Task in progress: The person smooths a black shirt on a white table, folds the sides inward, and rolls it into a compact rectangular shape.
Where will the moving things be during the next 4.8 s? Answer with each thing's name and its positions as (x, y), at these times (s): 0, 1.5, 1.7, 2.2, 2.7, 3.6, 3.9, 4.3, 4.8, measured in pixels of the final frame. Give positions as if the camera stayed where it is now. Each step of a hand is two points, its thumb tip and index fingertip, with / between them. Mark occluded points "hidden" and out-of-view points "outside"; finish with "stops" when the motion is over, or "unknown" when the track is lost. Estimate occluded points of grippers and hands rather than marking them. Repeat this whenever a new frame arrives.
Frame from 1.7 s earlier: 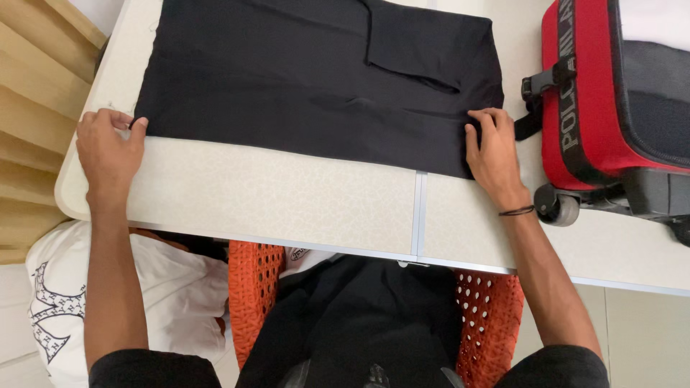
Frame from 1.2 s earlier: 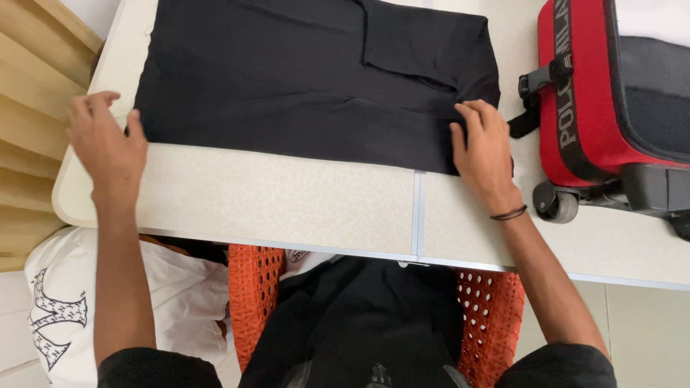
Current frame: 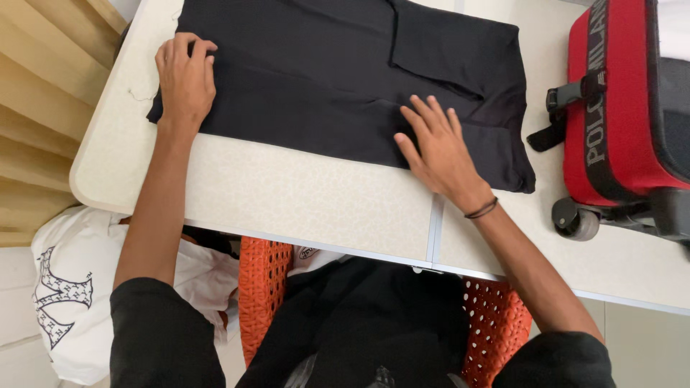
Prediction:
black shirt: (347, 81) (343, 85) (343, 85) (343, 85) (343, 85) (343, 85) (343, 85) (345, 90) (343, 98)
left hand: (208, 59)/(212, 53) (385, 155)/(391, 112) (383, 151)/(381, 104) (259, 105)/(240, 67) (224, 113)/(206, 77) (344, 157)/(344, 115) (252, 107)/(239, 73) (227, 6)/outside outside
right hand: (401, 139)/(407, 111) (469, 151)/(483, 118) (425, 153)/(427, 120) (419, 158)/(422, 127) (454, 175)/(458, 143) (449, 166)/(455, 132) (465, 158)/(480, 122) (484, 39)/(479, 21) (491, 48)/(485, 44)

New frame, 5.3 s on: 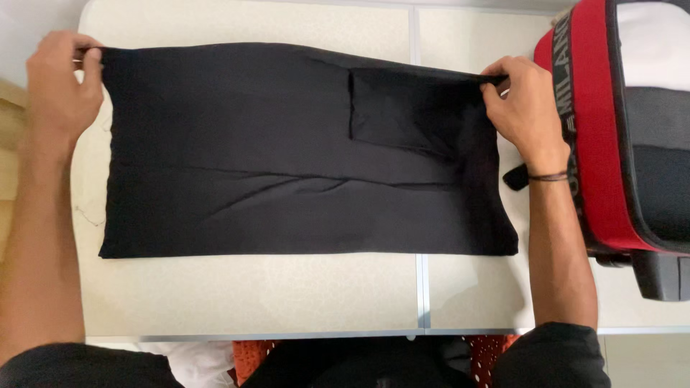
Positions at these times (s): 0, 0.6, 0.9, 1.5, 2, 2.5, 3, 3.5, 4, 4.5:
black shirt: (302, 160) (301, 200) (287, 164) stops
left hand: (92, 57)/(94, 57) (100, 195)/(101, 190) (192, 167)/(181, 143) (192, 158)/(160, 123) (154, 164)/(98, 136) (258, 167)/(251, 133) (260, 176)/(238, 131) (230, 158)/(209, 125) (235, 160)/(210, 125) (219, 158)/(180, 123)
right hand: (486, 84)/(487, 73) (494, 190)/(492, 183) (421, 171)/(428, 135) (399, 141)/(423, 94) (401, 102)/(406, 62) (299, 141)/(300, 98) (312, 146)/(326, 92) (413, 107)/(430, 66) (288, 134)/(287, 90) (359, 107)/(376, 65)

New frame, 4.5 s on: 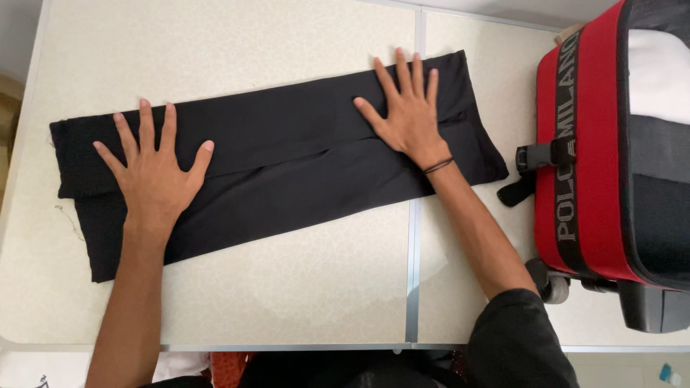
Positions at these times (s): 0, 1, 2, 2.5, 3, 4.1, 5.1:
black shirt: (280, 162) (281, 156) (263, 160) (268, 161) (269, 162) (278, 154) (294, 152)
left hand: (210, 149)/(170, 109) (88, 101)/(68, 77) (92, 103)/(56, 80) (112, 105)/(89, 76) (147, 122)/(143, 119) (113, 69)/(87, 60) (205, 78)/(169, 38)
right hand: (358, 103)/(377, 61) (351, 157)/(356, 123) (249, 137)/(248, 132) (251, 137)/(251, 132) (251, 135)/(251, 133) (252, 144)/(253, 140) (302, 135)/(319, 93)

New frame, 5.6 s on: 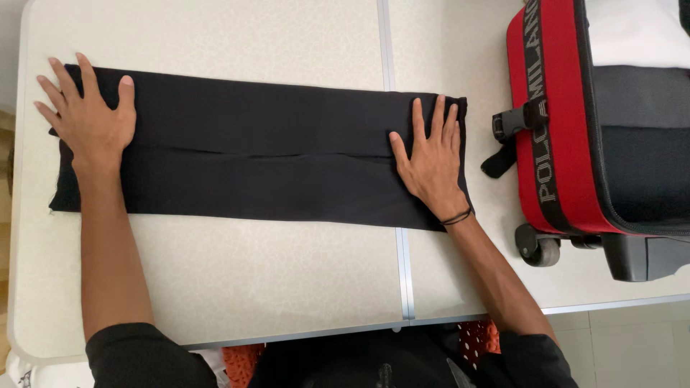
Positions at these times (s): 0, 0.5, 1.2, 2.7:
black shirt: (264, 151) (264, 151) (264, 151) (257, 169)
left hand: (125, 82)/(76, 57) (180, 114)/(145, 78) (155, 143)/(116, 108) (135, 208)/(95, 188)
right hand: (391, 138)/(419, 102) (410, 148)/(441, 113) (195, 142)/(174, 111) (137, 71)/(109, 69)

